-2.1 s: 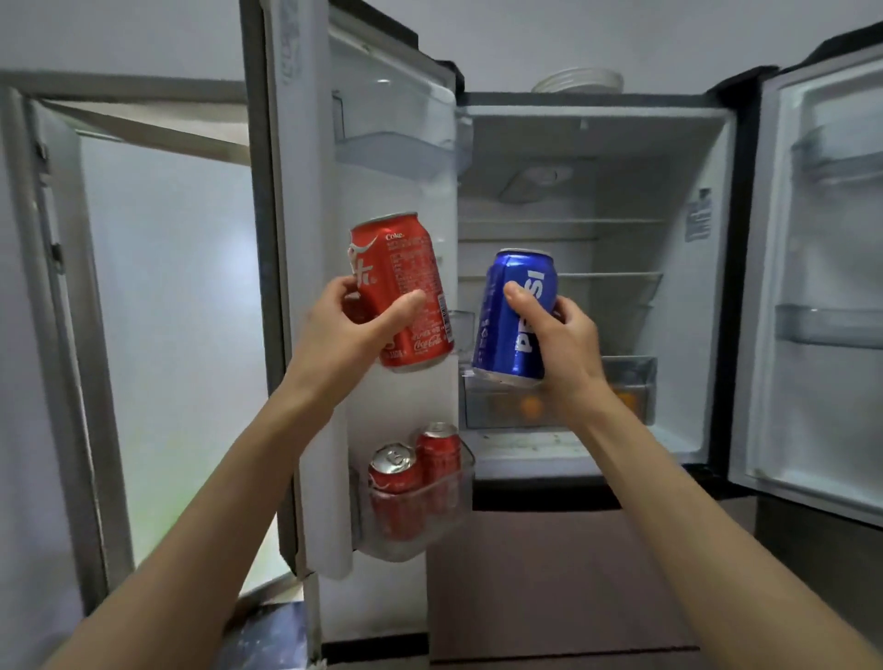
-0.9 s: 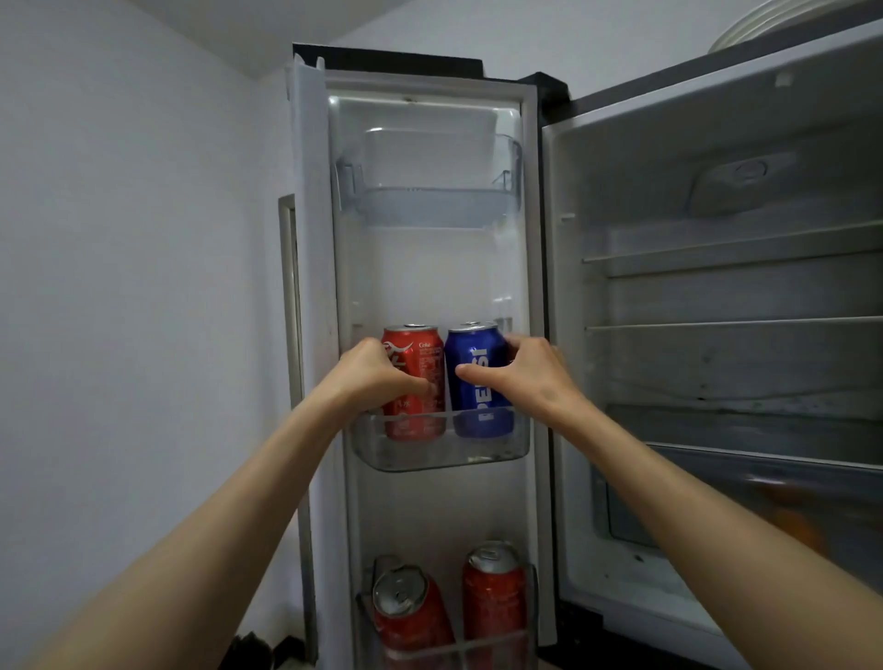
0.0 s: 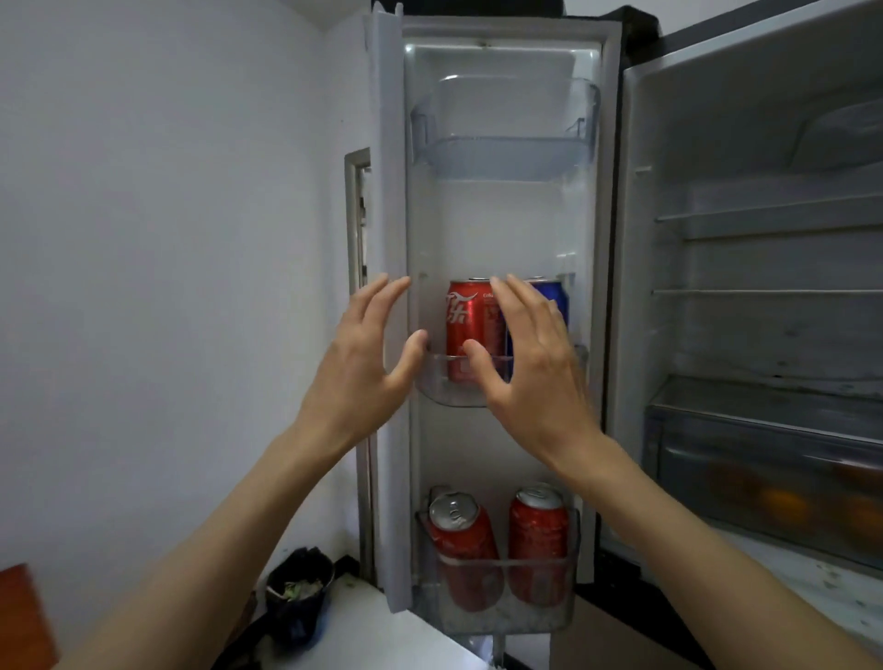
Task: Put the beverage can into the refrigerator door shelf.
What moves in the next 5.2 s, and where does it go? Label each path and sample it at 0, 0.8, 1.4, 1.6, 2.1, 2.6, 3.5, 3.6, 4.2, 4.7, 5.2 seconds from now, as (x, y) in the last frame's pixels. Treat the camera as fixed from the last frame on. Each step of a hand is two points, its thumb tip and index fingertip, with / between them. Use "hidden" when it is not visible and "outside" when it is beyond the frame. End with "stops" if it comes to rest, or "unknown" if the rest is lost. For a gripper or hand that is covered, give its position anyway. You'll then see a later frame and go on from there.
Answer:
left hand: (426, 329)/(407, 274) outside outside outside outside outside outside outside outside outside outside
right hand: (469, 337)/(496, 277) outside outside outside outside outside outside outside outside outside outside

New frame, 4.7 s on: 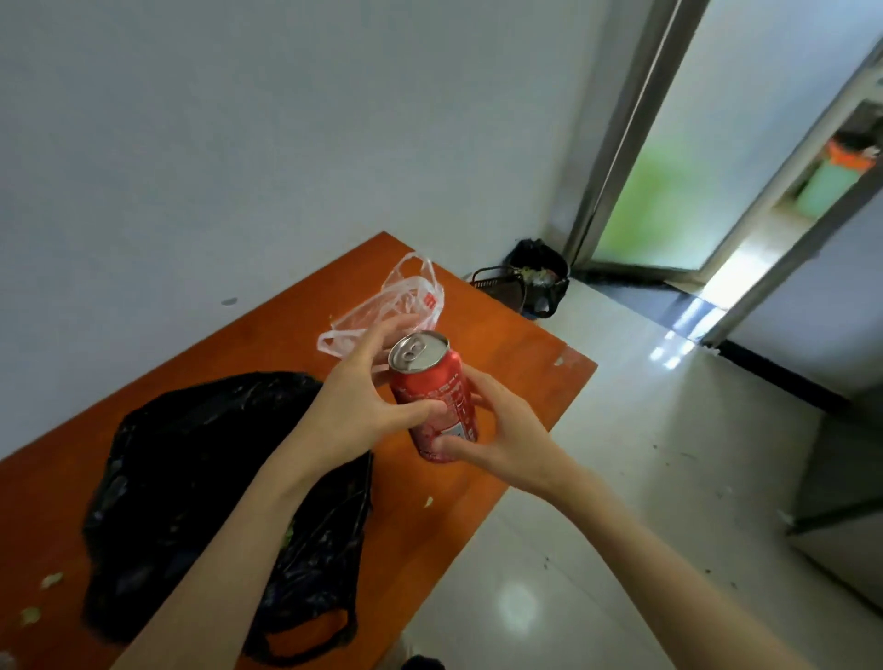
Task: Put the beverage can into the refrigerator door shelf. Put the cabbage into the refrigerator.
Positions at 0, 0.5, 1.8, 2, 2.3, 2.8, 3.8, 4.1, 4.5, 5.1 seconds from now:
red Coca-Cola can: (433, 397) outside hidden hidden hidden hidden hidden hidden hidden hidden
left hand: (452, 406)/(430, 311) outside unknown
right hand: (423, 438)/(438, 358) outside unknown

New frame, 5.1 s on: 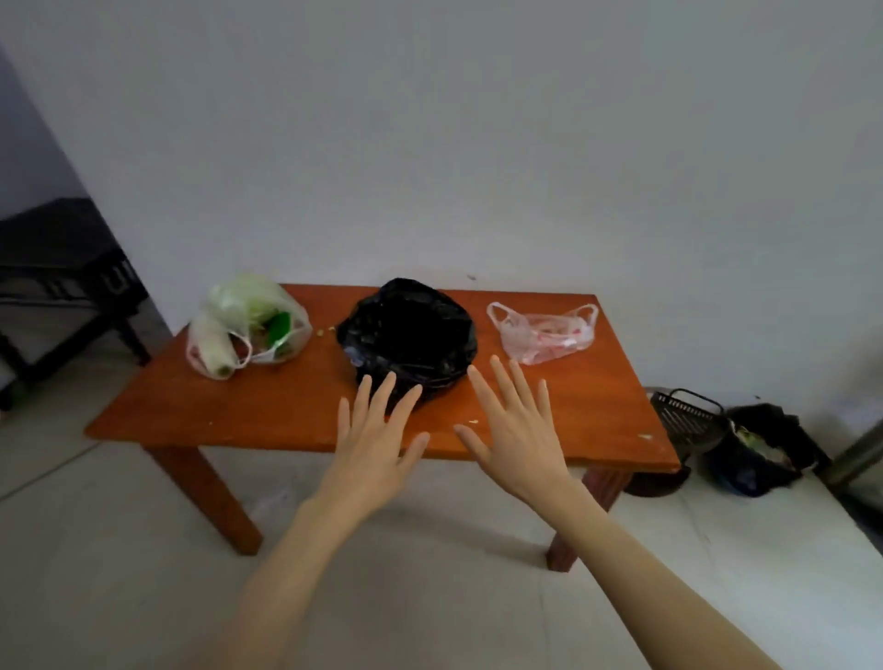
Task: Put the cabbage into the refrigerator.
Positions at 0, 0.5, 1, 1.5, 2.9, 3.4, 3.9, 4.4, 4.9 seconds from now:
green cabbage: (248, 301) (248, 301) (248, 301) (248, 301) (248, 301) (239, 310) (236, 312) (235, 312) (242, 320)
large clear plastic bag: (248, 329) (248, 329) (248, 329) (251, 338) (274, 389) (271, 405) (279, 420) (274, 413) (287, 441)
left hand: (427, 426)/(417, 376) (254, 369)/(248, 343) (235, 345)/(238, 325) (233, 313)/(228, 309) (237, 275)/(241, 269) (224, 272)/(228, 279) (228, 278)/(232, 281) (214, 266)/(219, 262) (225, 292)/(220, 292)
right hand: (452, 419)/(469, 359) (283, 357)/(293, 323) (252, 330)/(262, 310) (261, 306)/(260, 301) (238, 293)/(254, 293) (216, 301)/(231, 285) (211, 307)/(225, 292) (219, 306)/(222, 290) (244, 301)/(258, 295)

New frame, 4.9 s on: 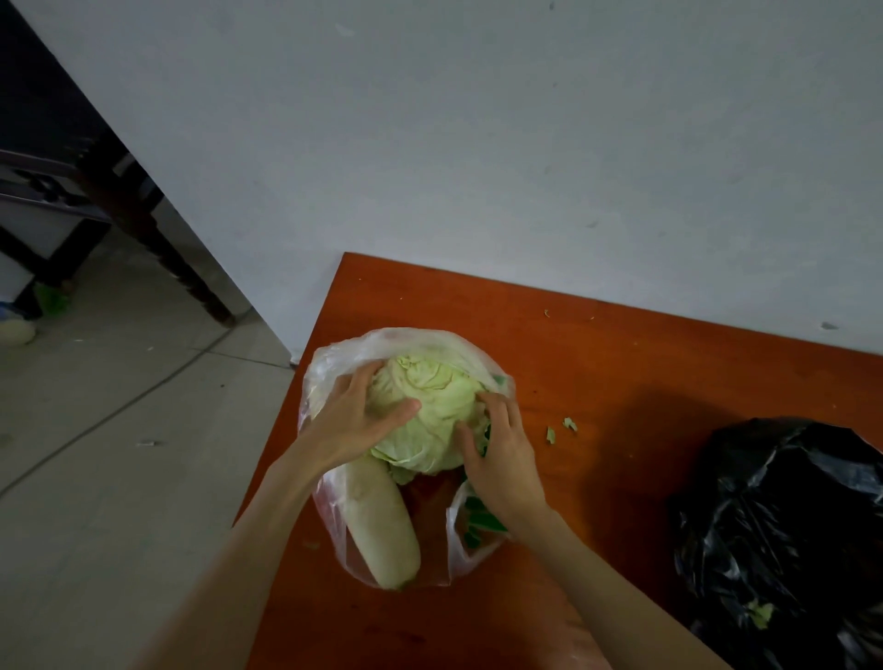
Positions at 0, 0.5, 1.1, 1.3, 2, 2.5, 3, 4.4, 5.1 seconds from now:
green cabbage: (425, 412) (425, 411) (444, 483) (474, 556) hidden hidden hidden hidden hidden
left hand: (419, 401)/(387, 357) (428, 424)/(386, 357) (456, 508)/(379, 399) (485, 592)/(410, 457) unknown
right hand: (458, 420)/(474, 388) (422, 432)/(460, 389) (464, 532)/(489, 420) (491, 612)/(529, 486) unknown

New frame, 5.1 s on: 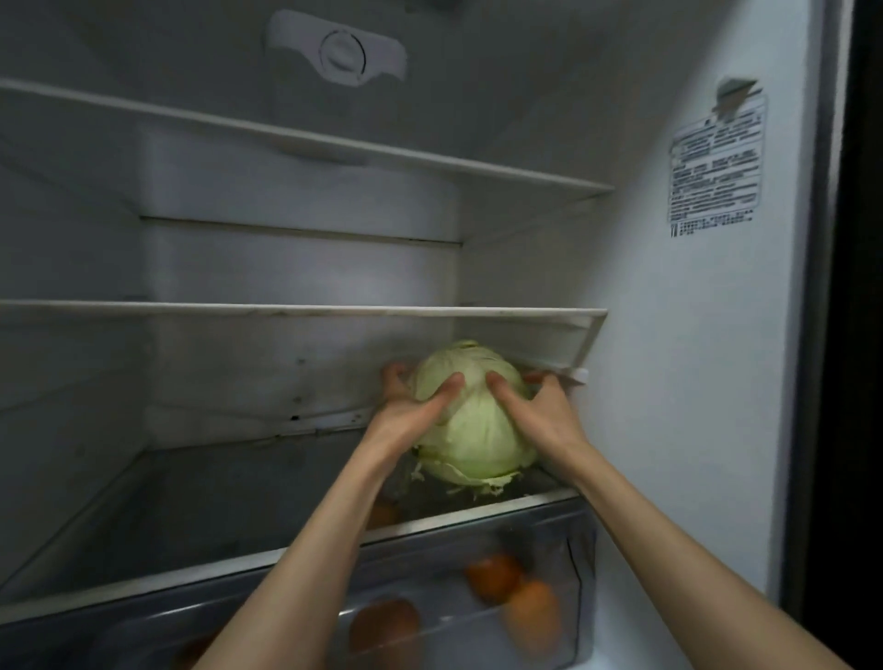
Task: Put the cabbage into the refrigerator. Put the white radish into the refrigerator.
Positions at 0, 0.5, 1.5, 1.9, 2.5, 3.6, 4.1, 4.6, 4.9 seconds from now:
left hand: (460, 379)/(412, 370) (458, 401)/(441, 377) unknown
right hand: (483, 374)/(517, 379) (500, 421)/(520, 392) unknown

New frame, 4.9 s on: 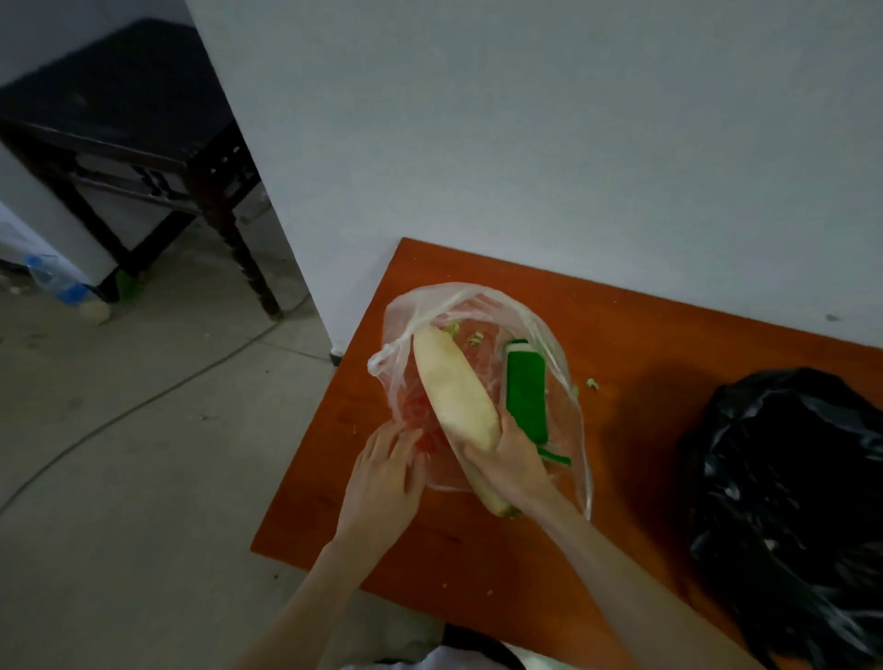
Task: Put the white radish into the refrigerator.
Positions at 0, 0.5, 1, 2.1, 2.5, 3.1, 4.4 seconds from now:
white radish: (464, 414) (508, 560) outside hidden hidden hidden hidden
left hand: (425, 451)/(422, 424) (517, 541)/(506, 516) outside unknown
right hand: (452, 436)/(493, 395) outside/(571, 591) outside unknown

